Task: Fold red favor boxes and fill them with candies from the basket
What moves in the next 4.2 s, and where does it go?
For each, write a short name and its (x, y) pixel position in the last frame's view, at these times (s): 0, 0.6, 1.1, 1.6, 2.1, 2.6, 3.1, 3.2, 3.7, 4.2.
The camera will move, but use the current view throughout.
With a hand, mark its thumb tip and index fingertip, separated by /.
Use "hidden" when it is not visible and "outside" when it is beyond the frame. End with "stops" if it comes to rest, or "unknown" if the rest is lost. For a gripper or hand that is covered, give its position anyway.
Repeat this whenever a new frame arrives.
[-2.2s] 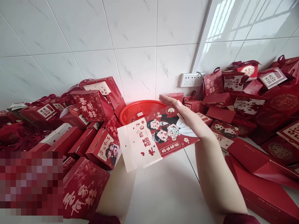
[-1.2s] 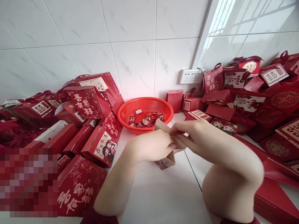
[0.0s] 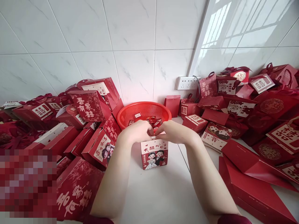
bride-and-groom favor box: (155, 154) (153, 148) (153, 148) (152, 149) (149, 145) (148, 145) (149, 146) stops
bright red candy packet with gold print: hidden hidden hidden hidden hidden hidden (151, 122) (153, 123) (156, 124) (151, 109)
left hand: (153, 140)/(152, 139) (150, 133)/(148, 136) (139, 137)/(151, 131) (146, 136)/(149, 133) (144, 134)/(147, 134) (144, 134)/(147, 135) (146, 135)/(148, 134) (147, 135)/(149, 135) (152, 120)/(155, 124) (149, 102)/(150, 105)
right hand: (159, 136)/(159, 141) (155, 131)/(157, 134) (167, 135)/(160, 130) (153, 118)/(154, 118) (143, 118)/(144, 117) (142, 117)/(143, 116) (158, 117)/(152, 117) (160, 119)/(153, 119) (162, 119)/(159, 125) (163, 111)/(155, 116)

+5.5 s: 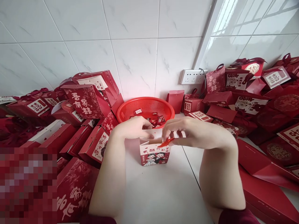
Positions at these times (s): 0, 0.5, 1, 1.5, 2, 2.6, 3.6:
bride-and-groom favor box: (155, 151) (159, 160) (158, 157) (152, 141) (151, 141) (152, 150) (150, 150)
bright red candy packet with gold print: (165, 143) (183, 190) (174, 141) (157, 164) stops
left hand: (153, 137)/(147, 137) (152, 143)/(137, 162) (149, 140)/(145, 146) (143, 127)/(140, 129) (146, 134)/(145, 129) (144, 139)/(147, 130) (139, 135)/(138, 135)
right hand: (170, 143)/(165, 143) (195, 198)/(183, 204) (180, 142)/(176, 142) (170, 123)/(166, 126) (158, 173)/(149, 170) (157, 129)/(154, 131) (149, 118)/(150, 116)

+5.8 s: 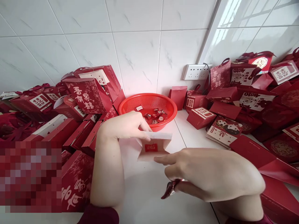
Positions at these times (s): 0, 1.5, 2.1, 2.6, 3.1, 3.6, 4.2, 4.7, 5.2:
bride-and-groom favor box: (154, 147) (152, 139) (152, 139) (152, 139) (152, 139) (152, 139) (151, 139) (156, 147) (162, 154)
red candy packet with white emblem: hidden hidden hidden hidden (143, 105) (155, 101) (156, 95) (179, 156) (180, 161)
right hand: (178, 184)/(177, 194) (173, 121)/(171, 123) (192, 113)/(187, 115) (182, 118)/(181, 120) (173, 115)/(171, 114) (164, 100)/(159, 98) (163, 102)/(169, 100) (182, 141)/(176, 150) (184, 146)/(176, 151)

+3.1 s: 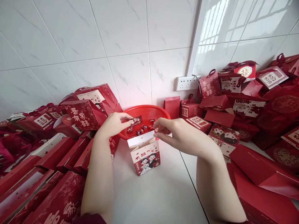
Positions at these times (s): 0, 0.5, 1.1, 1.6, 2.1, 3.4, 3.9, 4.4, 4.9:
bride-and-groom favor box: (145, 155) (145, 155) (144, 155) (148, 165) (152, 172) (165, 179) (162, 173) (162, 177) (160, 169)
red candy packet with white emblem: (135, 121) (140, 121) (141, 116) (166, 176) (165, 182) hidden hidden hidden hidden
left hand: (133, 122)/(135, 120) (135, 125)/(138, 119) (140, 145)/(136, 151) (146, 163)/(147, 161) (146, 179)/(146, 182) (155, 184)/(164, 185) (166, 174)/(160, 176) (148, 183)/(161, 176) (148, 175)/(163, 169)
right hand: (158, 134)/(157, 132) (147, 120)/(144, 118) (147, 122)/(153, 120) (169, 159)/(162, 169) (170, 165)/(162, 171) (147, 137)/(146, 137) (142, 131)/(143, 129) (141, 132)/(139, 128) (142, 121)/(139, 120)

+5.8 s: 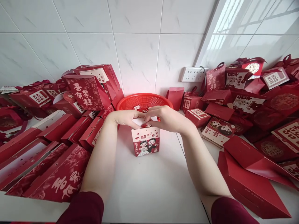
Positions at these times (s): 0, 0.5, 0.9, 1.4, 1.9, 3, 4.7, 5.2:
bride-and-groom favor box: (146, 139) (146, 143) (150, 138) (150, 137) (150, 137) (156, 129) (79, 104) (76, 100)
left hand: (140, 129)/(150, 124) (143, 129)/(144, 122) (144, 131)/(136, 128) (143, 129)/(140, 126) (151, 121)/(141, 127) (143, 115)/(138, 120) unknown
right hand: (151, 123)/(148, 125) (150, 135)/(148, 124) (159, 127)/(160, 128) (160, 130)/(162, 126) (160, 129)/(162, 127) (165, 114)/(171, 118) (83, 95)/(90, 89) (171, 103)/(171, 103)

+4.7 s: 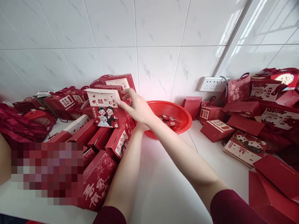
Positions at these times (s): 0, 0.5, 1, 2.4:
small red box with double-happiness label: (217, 131) (217, 131) (222, 127) (206, 129)
right hand: (118, 102)/(122, 96) (194, 111)/(193, 112) (200, 124)/(200, 124) (208, 120)/(210, 113)

